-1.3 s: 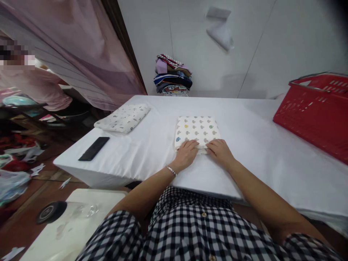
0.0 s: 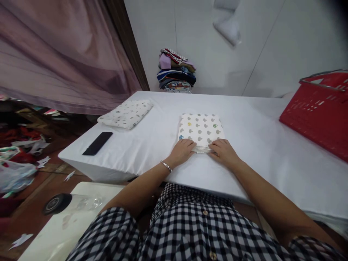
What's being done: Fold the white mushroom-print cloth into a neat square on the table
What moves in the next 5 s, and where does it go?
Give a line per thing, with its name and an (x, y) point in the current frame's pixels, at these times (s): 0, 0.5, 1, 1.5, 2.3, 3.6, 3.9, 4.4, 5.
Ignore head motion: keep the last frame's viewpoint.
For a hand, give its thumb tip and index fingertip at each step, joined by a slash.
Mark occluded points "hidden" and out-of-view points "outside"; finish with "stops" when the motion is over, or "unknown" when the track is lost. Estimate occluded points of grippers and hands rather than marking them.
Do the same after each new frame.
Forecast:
left hand: (195, 152)/(198, 146) (190, 148)/(193, 144) (184, 146)/(192, 143) (184, 148)/(192, 144) (184, 149)/(192, 145) (190, 153)/(193, 142) (190, 154)/(193, 142) (189, 155)/(194, 143) (188, 151)/(193, 142)
right hand: (209, 152)/(208, 148) (215, 150)/(209, 144) (220, 149)/(210, 142) (219, 151)/(209, 145) (215, 116)/(215, 117) (181, 122)/(181, 116) (180, 121)/(180, 115) (176, 122)/(177, 117) (196, 120)/(198, 115)

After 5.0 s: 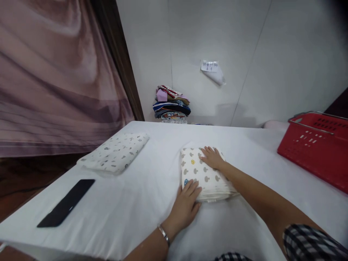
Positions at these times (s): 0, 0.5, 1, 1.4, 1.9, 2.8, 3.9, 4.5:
white mushroom-print cloth: (206, 172) (206, 172) (206, 172) (206, 172) (206, 172) (212, 171) (218, 167) (212, 165)
left hand: (198, 204)/(203, 189) (205, 196)/(204, 189) (199, 163)/(193, 155) (199, 153)/(193, 147) (195, 152)/(190, 148) (198, 172)/(196, 173) (206, 172)/(205, 172) (194, 164)/(192, 167)
right hand: (201, 157)/(202, 150) (211, 178)/(210, 168) (214, 177)/(212, 168) (209, 158)/(211, 149) (213, 155)/(215, 149) (232, 171)/(233, 160) (228, 155)/(231, 149) (231, 169)/(232, 159)

